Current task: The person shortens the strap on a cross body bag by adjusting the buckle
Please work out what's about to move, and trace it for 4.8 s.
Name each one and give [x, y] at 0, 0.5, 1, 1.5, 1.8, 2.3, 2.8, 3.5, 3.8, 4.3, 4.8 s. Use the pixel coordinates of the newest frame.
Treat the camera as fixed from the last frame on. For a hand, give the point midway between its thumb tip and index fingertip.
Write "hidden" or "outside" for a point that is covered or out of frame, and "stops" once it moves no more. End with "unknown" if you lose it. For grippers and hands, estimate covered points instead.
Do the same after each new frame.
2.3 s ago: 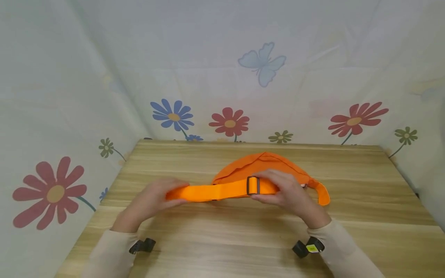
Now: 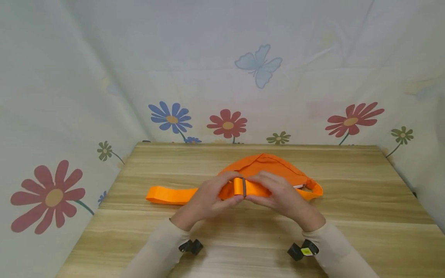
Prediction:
orange cross body bag: [259, 171] [258, 172] [256, 171] [256, 171] [256, 171] [254, 172] [253, 171] [252, 173] stops
left hand: [238, 186] [233, 182] [239, 185] [241, 187] [237, 184] [229, 184] [235, 185] [229, 183] [230, 185] [235, 186] [237, 189]

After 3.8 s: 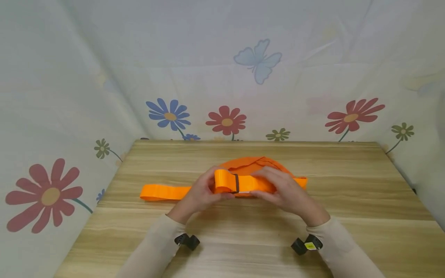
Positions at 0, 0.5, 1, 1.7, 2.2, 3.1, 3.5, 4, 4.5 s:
orange cross body bag: [250, 171] [250, 172] [249, 173] [248, 173] [247, 174] [242, 176] [243, 176] stops
left hand: [229, 183] [234, 183] [236, 187] [235, 188] [224, 188] [191, 191] [191, 189] [241, 185] [238, 183]
right hand: [245, 185] [241, 187] [240, 187] [242, 188] [246, 186] [246, 184] [249, 184] [246, 185] [258, 184]

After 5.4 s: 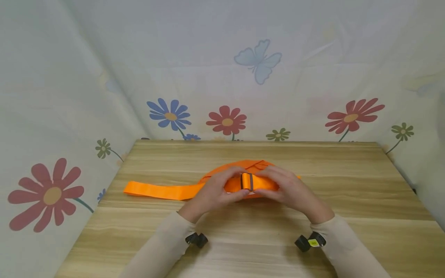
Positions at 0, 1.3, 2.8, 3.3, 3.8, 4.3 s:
left hand: [243, 182] [244, 179] [243, 184] [243, 184] [226, 185] [220, 186]

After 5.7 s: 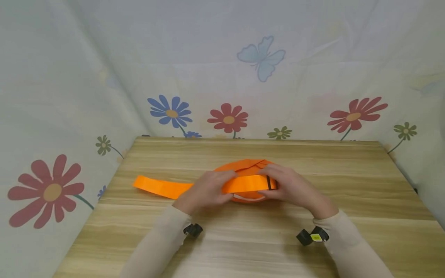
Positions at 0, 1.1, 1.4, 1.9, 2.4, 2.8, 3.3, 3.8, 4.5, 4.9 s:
orange cross body bag: [246, 178] [250, 177] [248, 176] [249, 173] [253, 172] [255, 173] stops
left hand: [233, 185] [213, 181] [204, 179] [191, 181] [189, 180] [187, 179] [188, 180] [186, 176] [188, 176] [185, 181]
right hand: [252, 185] [284, 178] [294, 178] [308, 178] [314, 178] [320, 179] [325, 179] [326, 177] [324, 176] [327, 182]

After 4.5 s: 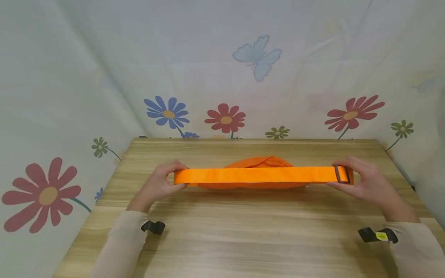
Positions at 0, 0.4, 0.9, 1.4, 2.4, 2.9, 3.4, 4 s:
left hand: [186, 177] [183, 182] [184, 182] [184, 186] [184, 194] stops
right hand: [321, 176] [324, 181] [325, 181] [320, 189] [312, 196] stops

